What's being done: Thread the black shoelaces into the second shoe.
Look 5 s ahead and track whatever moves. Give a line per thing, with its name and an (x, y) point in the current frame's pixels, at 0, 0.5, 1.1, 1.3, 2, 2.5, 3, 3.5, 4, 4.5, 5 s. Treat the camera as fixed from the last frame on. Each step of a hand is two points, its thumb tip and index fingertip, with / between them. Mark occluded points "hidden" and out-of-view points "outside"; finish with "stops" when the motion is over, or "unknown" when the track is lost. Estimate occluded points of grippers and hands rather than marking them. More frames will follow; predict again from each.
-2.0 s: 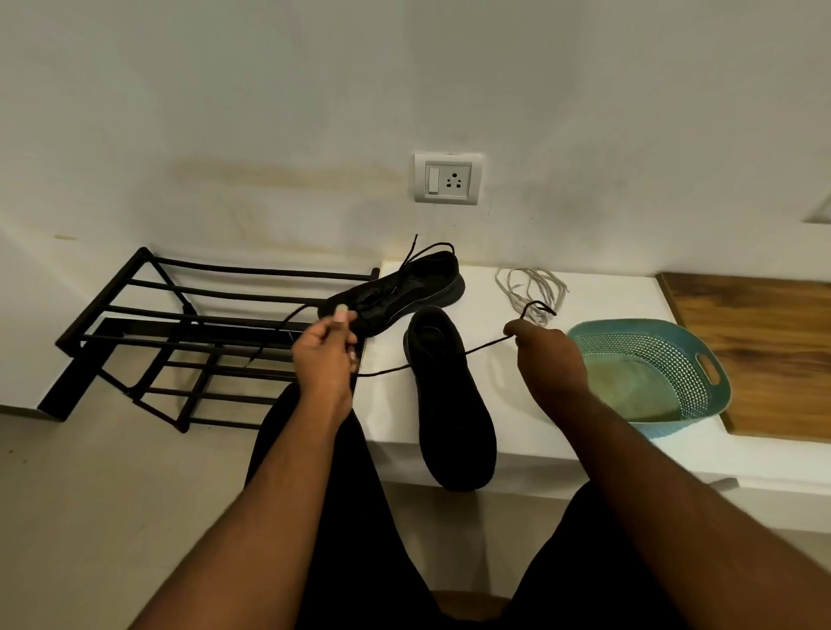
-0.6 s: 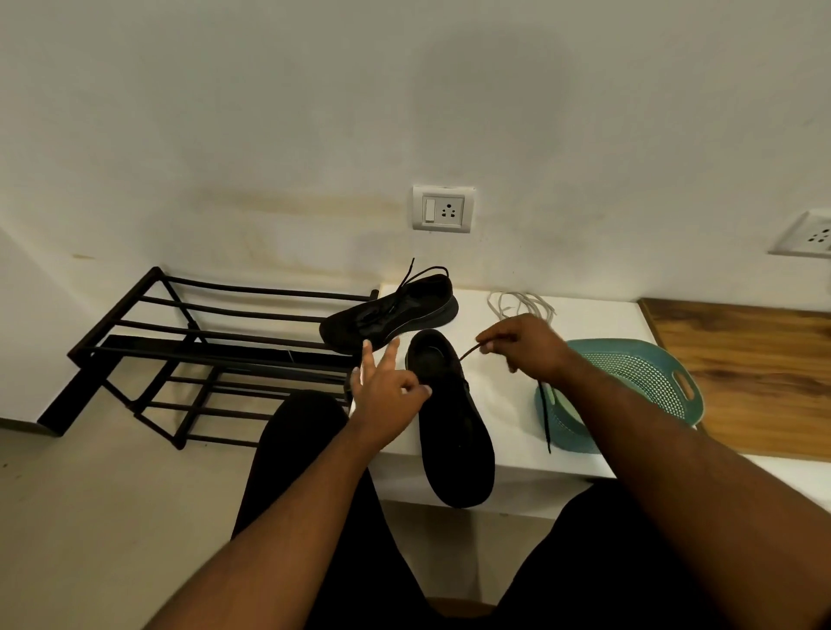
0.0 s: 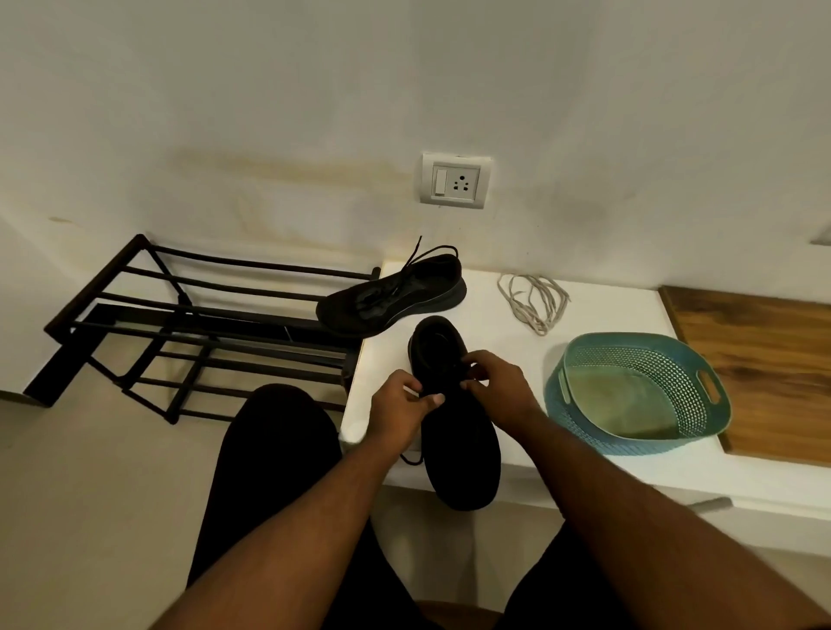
black shoelace: (444, 384) (438, 375) (458, 367) (459, 366) (453, 351) (460, 357) (459, 359) (454, 360) (460, 360) (457, 352) (448, 357)
left hand: (440, 394)/(421, 389) (390, 376)/(388, 391) (371, 336)/(369, 361) (379, 337)/(391, 346) (426, 342)/(418, 325) (453, 360)/(446, 334) (455, 345)/(454, 344) (429, 325)/(433, 337) (439, 328)/(446, 333) (438, 328)/(447, 332) (429, 336)/(432, 346)
right hand: (464, 385)/(461, 367) (512, 364)/(499, 363) (501, 351)/(498, 348) (493, 338)/(482, 339) (458, 341)/(464, 322) (458, 361)/(450, 353) (452, 364)/(453, 361) (452, 370)/(458, 360) (457, 370)/(474, 361) (456, 352)/(452, 347) (443, 368)/(458, 368)

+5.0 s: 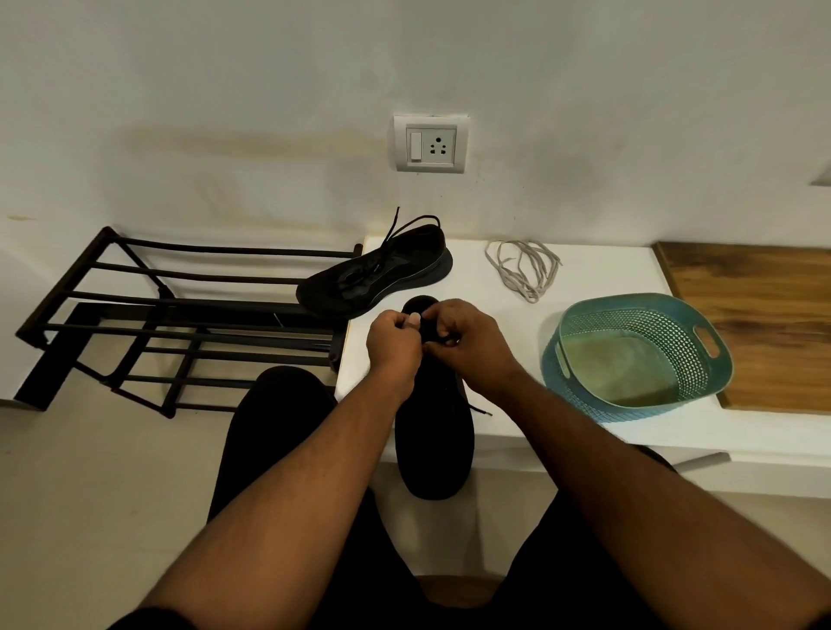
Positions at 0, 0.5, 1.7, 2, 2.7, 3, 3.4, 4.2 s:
black sneaker: (435, 403) (437, 402) (436, 391) (440, 387) (442, 391) (430, 386) (443, 318) (450, 296)
black sneaker: (375, 271) (375, 271) (375, 271) (375, 271) (375, 271) (375, 271) (393, 261) (386, 265)
black shoelace: (426, 335) (443, 336) (444, 348) (446, 334) (459, 232) stops
left hand: (413, 313)/(417, 322) (440, 330)/(425, 350) (423, 446)/(416, 431) (413, 455)/(417, 447) (432, 387)/(401, 389) (395, 327)/(369, 276) (402, 301)/(379, 251) (442, 311)/(414, 263)
right hand: (429, 346)/(444, 344) (447, 350)/(449, 339) (471, 263)/(455, 283) (462, 256)/(459, 268) (471, 279)/(486, 255) (410, 394)/(431, 336) (421, 325)/(441, 271) (489, 281)/(495, 261)

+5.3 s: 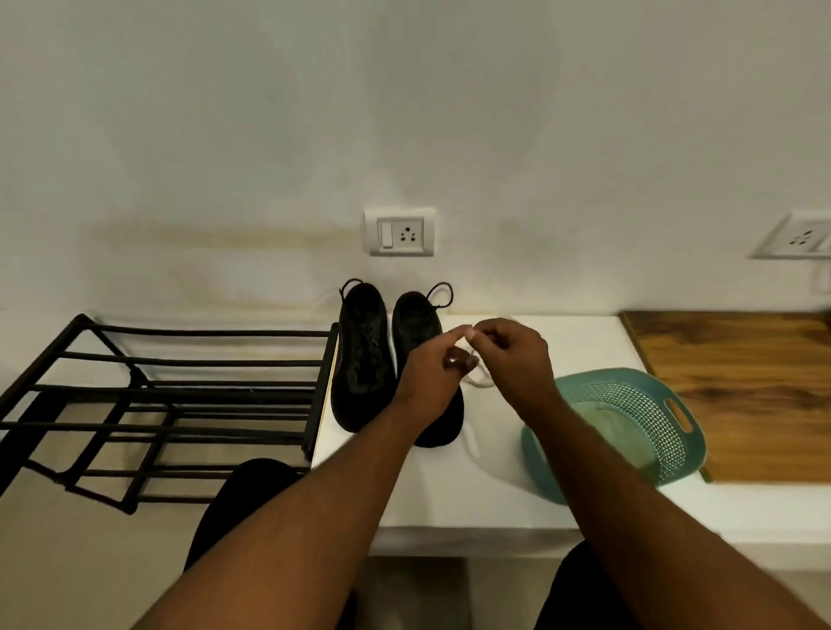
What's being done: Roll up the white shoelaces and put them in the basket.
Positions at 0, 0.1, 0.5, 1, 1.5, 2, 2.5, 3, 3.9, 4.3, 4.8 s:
white shoelace: (475, 361) (479, 368) (500, 457) (492, 470) (470, 488) (436, 441) (454, 478) (482, 437) (479, 577) (473, 471) (531, 438)
left hand: (466, 363)/(475, 329) (474, 367)/(480, 349) (471, 385)/(482, 393) (499, 436)/(492, 394) (507, 474)/(496, 450) (408, 395)/(410, 414) (453, 429)/(438, 435) (467, 449)/(470, 448) (449, 421)/(460, 469) (421, 432)/(428, 443) (473, 542)/(480, 548)
right hand: (473, 334)/(471, 338) (481, 336)/(483, 336) (497, 411)/(508, 382) (488, 459)/(480, 454) (484, 463)/(478, 474) (601, 497)/(559, 492) (462, 485)/(433, 475) (486, 387)/(447, 354) (474, 528)/(406, 548) (479, 405)/(441, 411) (532, 371)/(485, 345)

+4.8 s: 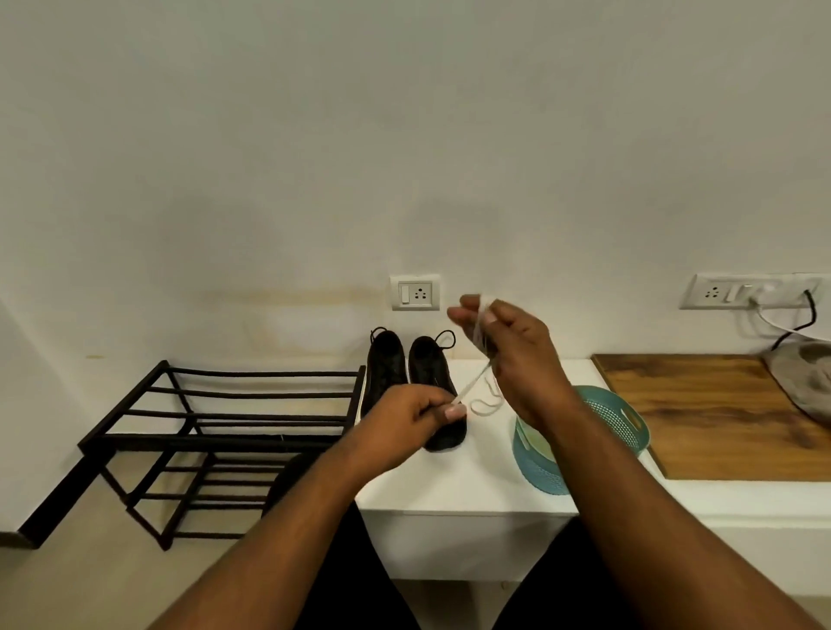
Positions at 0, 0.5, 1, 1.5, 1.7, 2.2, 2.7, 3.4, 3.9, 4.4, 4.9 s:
white shoelace: (482, 338) (465, 346) (491, 360) (497, 366) (502, 369) (544, 402) (538, 449) (534, 442) stops
white shoelace: (487, 396) (487, 396) (487, 396) (487, 396) (487, 396) (487, 396) (487, 396) (493, 394) (442, 380) (437, 370) (471, 368)
left hand: (462, 412)/(466, 422) (458, 386)/(477, 397) (481, 367)/(494, 389) (488, 377)/(493, 388) (501, 388)/(511, 393) (550, 412)/(553, 425) (498, 410)/(500, 400) (485, 398)/(496, 399) (410, 352)/(415, 360) (422, 363)/(426, 378) (456, 397)/(453, 414)
right hand: (484, 317)/(462, 304) (480, 324)/(456, 314) (504, 328)/(498, 348) (507, 351)/(516, 378) (508, 359)/(515, 387) (542, 390)/(547, 412) (528, 436)/(522, 442) (549, 394)/(541, 390) (468, 380)/(463, 389) (448, 377)/(446, 404) (470, 334)/(451, 310)

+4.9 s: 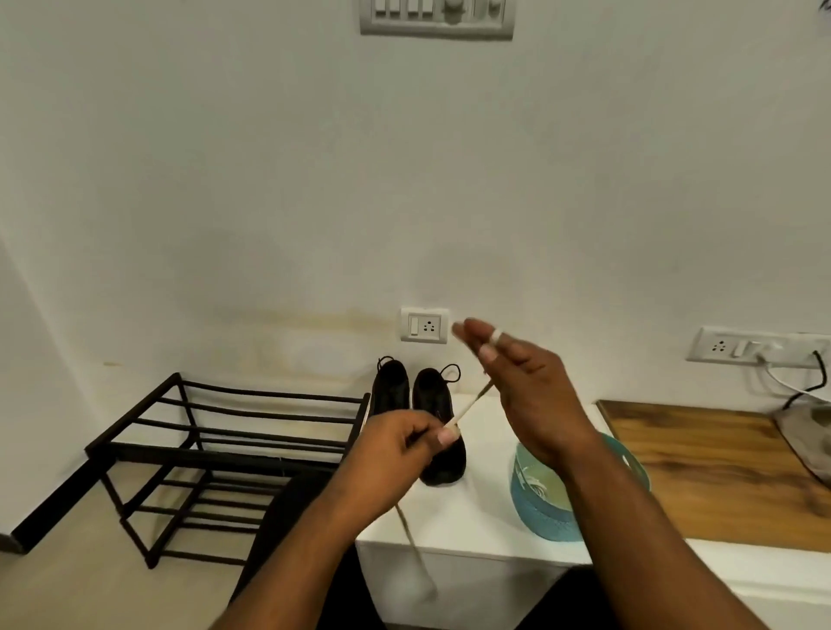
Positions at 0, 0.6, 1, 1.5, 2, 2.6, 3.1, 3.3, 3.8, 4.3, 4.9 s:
white shoelace: (473, 401) (469, 363) (445, 405) (437, 408) (483, 344) (465, 363) (447, 408) (472, 409) (522, 420) (556, 469) (566, 504)
left hand: (454, 424)/(450, 440) (462, 413)/(463, 431) (437, 365)/(441, 371) (437, 370)/(426, 363) (455, 371)/(465, 394) (434, 359)/(450, 369) (433, 376)/(433, 372) (462, 389)/(448, 379) (515, 401)/(499, 395) (553, 440)/(549, 440) (533, 450)/(541, 433)
right hand: (471, 364)/(454, 341) (464, 361)/(438, 337) (445, 405)/(408, 390) (445, 412)/(413, 395) (489, 334)/(464, 307) (477, 335)/(440, 314) (435, 378)/(418, 391) (445, 387)/(440, 401) (515, 398)/(505, 404) (558, 444)/(548, 440) (570, 485)/(560, 474)

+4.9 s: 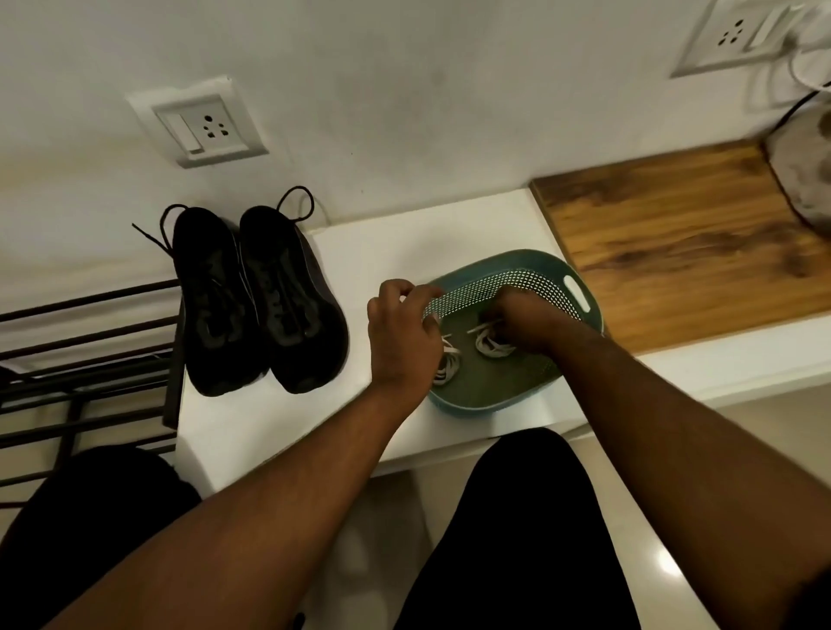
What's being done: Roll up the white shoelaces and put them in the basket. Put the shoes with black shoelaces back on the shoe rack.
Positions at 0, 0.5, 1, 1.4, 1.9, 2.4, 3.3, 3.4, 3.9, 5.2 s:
black sneaker: (292, 300) (292, 300) (292, 300) (292, 300) (292, 300) (317, 320) (320, 376) (319, 381) (315, 398) (148, 386)
black sneaker: (218, 301) (218, 301) (218, 301) (218, 301) (218, 301) (238, 323) (235, 325) (232, 320) (266, 293) (29, 417)
white shoelace: (493, 340) (489, 216) stops
teal plastic basket: (506, 331) (484, 321) (487, 217) (486, 202) (494, 201) stops
left hand: (430, 317)/(440, 286) (435, 352)/(417, 313) (447, 225)/(403, 186) (449, 203)/(404, 178) (289, 322)/(239, 285) (294, 398)/(264, 346) (250, 405)/(221, 363) (248, 396)/(220, 354) (233, 377)/(211, 312) outside/(22, 534)
right hand: (493, 332)/(480, 317) (561, 300)/(559, 263) (557, 218)/(555, 182) (537, 177)/(550, 166) (318, 320)/(323, 277) (289, 390)/(290, 343) (292, 356)/(265, 333) (285, 332)/(258, 301) (308, 347)/(300, 333) (18, 543)/(75, 504)

